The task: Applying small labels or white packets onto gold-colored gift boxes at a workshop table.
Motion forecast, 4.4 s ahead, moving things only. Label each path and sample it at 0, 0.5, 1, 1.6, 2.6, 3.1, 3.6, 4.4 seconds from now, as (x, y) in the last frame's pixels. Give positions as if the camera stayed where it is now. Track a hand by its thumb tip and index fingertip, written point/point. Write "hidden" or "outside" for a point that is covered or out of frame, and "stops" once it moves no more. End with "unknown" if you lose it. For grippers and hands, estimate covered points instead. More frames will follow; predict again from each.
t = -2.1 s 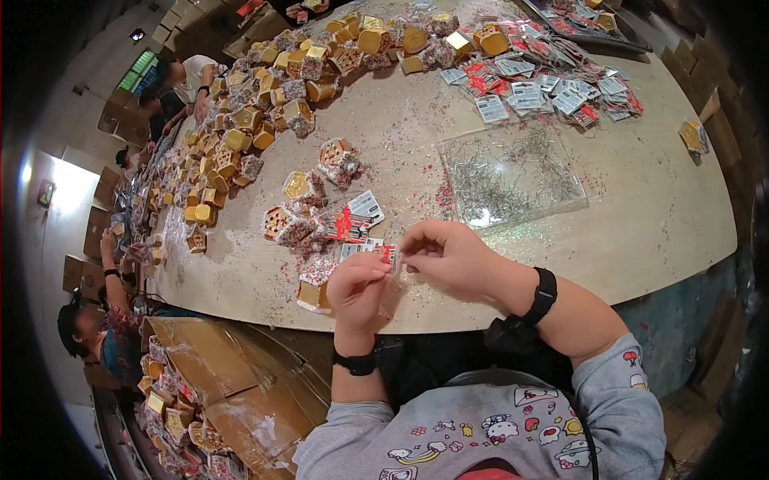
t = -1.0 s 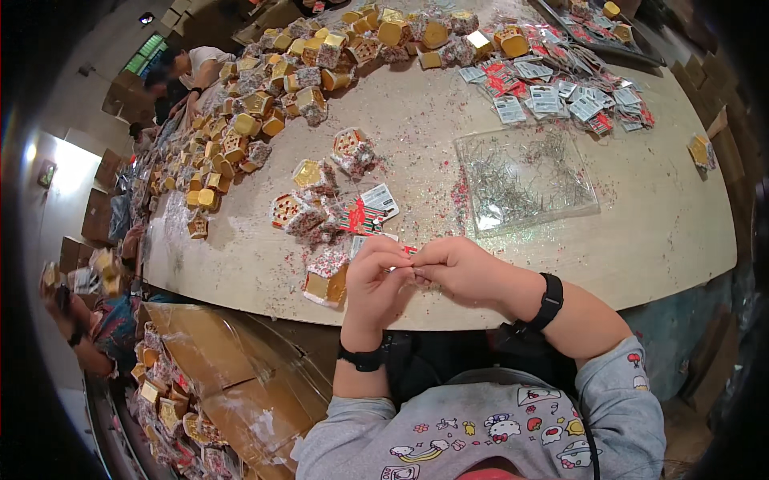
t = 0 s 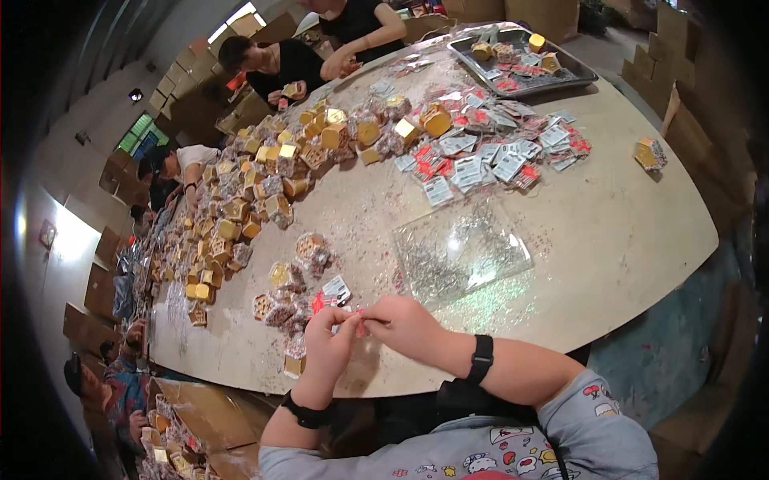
red and white hang tag: (358, 319) (358, 311) (371, 293) hidden (369, 316) (376, 316) (381, 314) (361, 305)
gold gingerbread house ornament: hidden hidden hidden hidden (367, 142) (329, 342) (370, 352) (368, 339)
left hand: (356, 318)/(352, 321) (375, 219)/(367, 219) (377, 303)/(391, 272) (373, 325)/(370, 318) (363, 148)/(358, 124) (334, 359)/(319, 320) (386, 358)/(351, 319) (361, 326)/(358, 315)
right hand: (368, 324)/(365, 320) (376, 305)/(370, 300) (384, 288)/(373, 288) (381, 318)/(370, 320) (387, 311)/(379, 312) (392, 308)/(385, 306) (389, 304)/(383, 302) (366, 321)/(359, 312)

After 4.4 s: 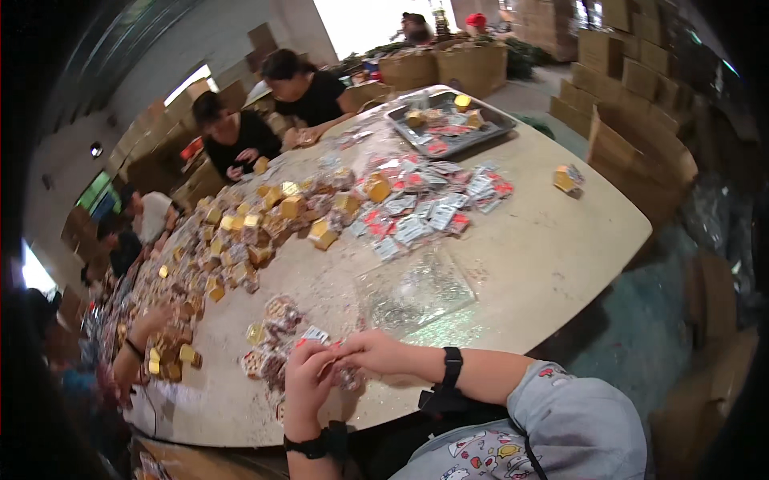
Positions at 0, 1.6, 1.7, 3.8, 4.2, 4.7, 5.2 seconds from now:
gold gingerbread house ornament: (346, 374) (350, 374) (350, 374) (352, 371) (373, 362) (343, 352) (343, 352)
left hand: (338, 364)/(335, 354) (361, 376)/(336, 366) (361, 376)/(336, 366) (364, 380)/(340, 364) (324, 374)/(318, 341) (310, 351)/(306, 335) (302, 341)/(299, 328)
right hand: (342, 361)/(334, 355) (360, 368)/(353, 365) (359, 367)/(353, 364) (356, 364)/(355, 360) (360, 332)/(360, 328) (367, 318)/(368, 318) (365, 324)/(368, 324)

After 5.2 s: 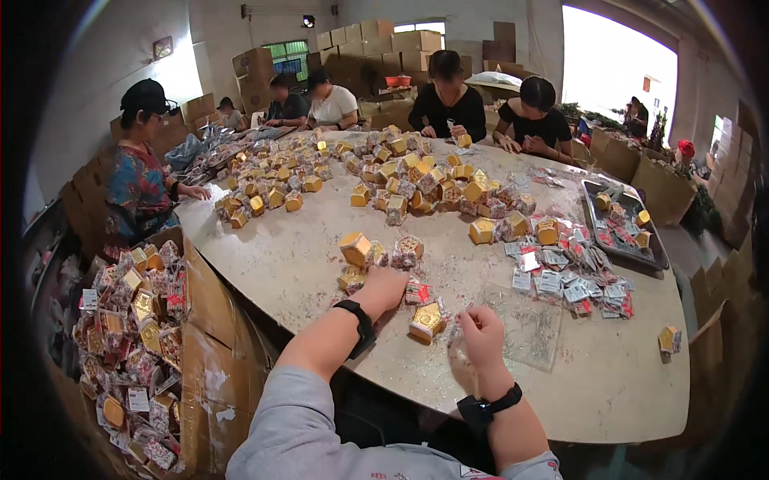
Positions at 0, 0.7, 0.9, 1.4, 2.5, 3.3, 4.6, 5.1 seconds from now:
bunch of tagged gingerbread house ornaments: (377, 260) (296, 208) (211, 178) (157, 411) (158, 389) hidden hidden hidden
left hand: (396, 287)/(401, 277) (269, 144)/(269, 137) (146, 131)/(148, 126) (133, 414)/(121, 393) (148, 379)/(129, 342) (357, 332)/(352, 304) (337, 336)/(336, 328) (338, 342)/(337, 332)
right hand: (462, 316)/(463, 318) (449, 320)/(451, 321) (457, 318)/(457, 322) (445, 331)/(445, 334) (440, 336)/(442, 337) (552, 340)/(554, 341) (439, 215)/(434, 205) (404, 159)/(415, 159)

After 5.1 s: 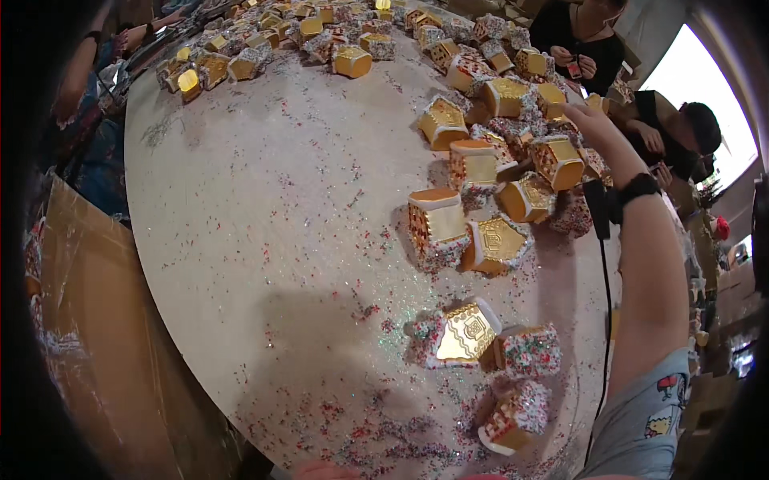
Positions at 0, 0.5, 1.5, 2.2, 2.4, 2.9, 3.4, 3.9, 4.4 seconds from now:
gold gingerbread house ornament: hidden hidden (376, 443) (376, 443) (376, 443) (376, 443) (376, 443) (376, 443) (347, 426)
gold gingerbread house ornament: hidden hidden (678, 341) (664, 333) (577, 325) (587, 281) hidden hidden hidden
left hand: outside outside (353, 445)/(361, 435) (341, 446)/(349, 437) (342, 450)/(349, 441) outside/(347, 474) outside/(347, 475) (350, 466)/(358, 459) outside
right hand: (555, 104)/(559, 107) (537, 300)/(522, 236) (608, 360)/(610, 344) (661, 334)/(673, 313) (637, 308)/(652, 277) (586, 177)/(587, 170) (627, 353)/(642, 280) outside outside

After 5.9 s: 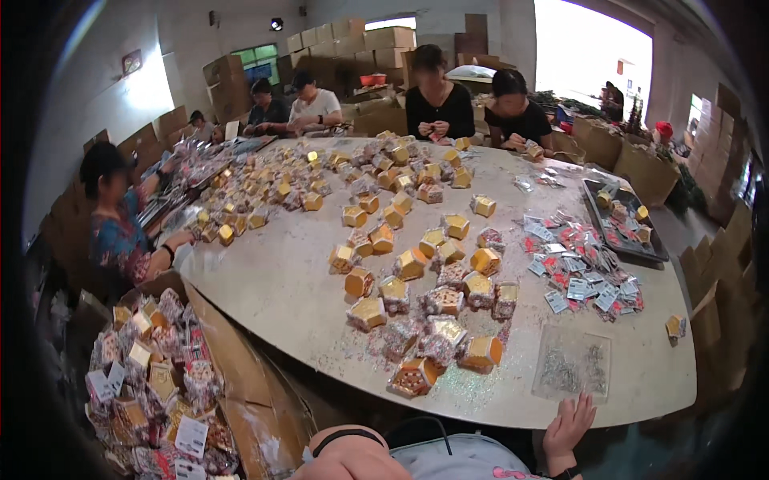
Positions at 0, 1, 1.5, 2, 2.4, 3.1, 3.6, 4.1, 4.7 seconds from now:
small bunch of red and white tags: hidden (557, 300) (555, 300) (573, 265) (602, 204) (462, 382) (456, 363) (483, 380) (483, 369)
gold gingerbread house ornament: (413, 377) (423, 369) (416, 364) (412, 361) stops
left hand: outside (417, 400)/(418, 371) (415, 384)/(407, 363) (410, 380)/(404, 355) (411, 382)/(396, 359) (449, 384)/(451, 376) (453, 364)/(458, 358) (481, 386)/(486, 387) (477, 379)/(482, 376)
right hand: (558, 418)/(567, 403) (572, 417)/(585, 398) (560, 314)/(565, 308) (584, 255)/(584, 257) (604, 194)/(605, 192) (572, 320)/(564, 308) (572, 359)/(573, 358) (587, 360)/(587, 359) (572, 367)/(575, 365)

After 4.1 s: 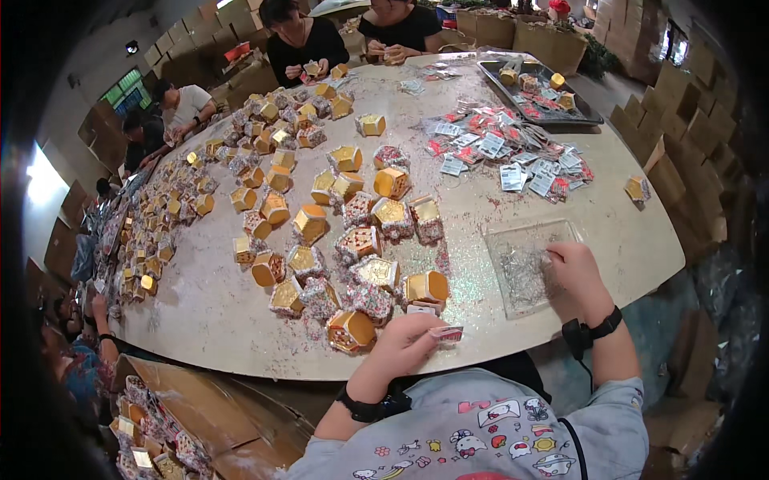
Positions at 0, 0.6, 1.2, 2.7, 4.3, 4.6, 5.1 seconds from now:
small bunch of red and white tags: (437, 326) (434, 310) (435, 315) (432, 315) (423, 307) stops
left hand: (438, 333)/(445, 331) (432, 323)/(437, 317) (429, 329)/(433, 319) (429, 334)/(429, 328) (436, 351)/(430, 327) (432, 352)/(428, 340) (426, 357)/(422, 354)
right hand: (551, 256)/(550, 254) (537, 267)/(539, 264) (553, 251)/(553, 248) (539, 260)/(535, 252) (441, 331)/(431, 331) (446, 337)/(436, 335) (435, 358)/(426, 342)

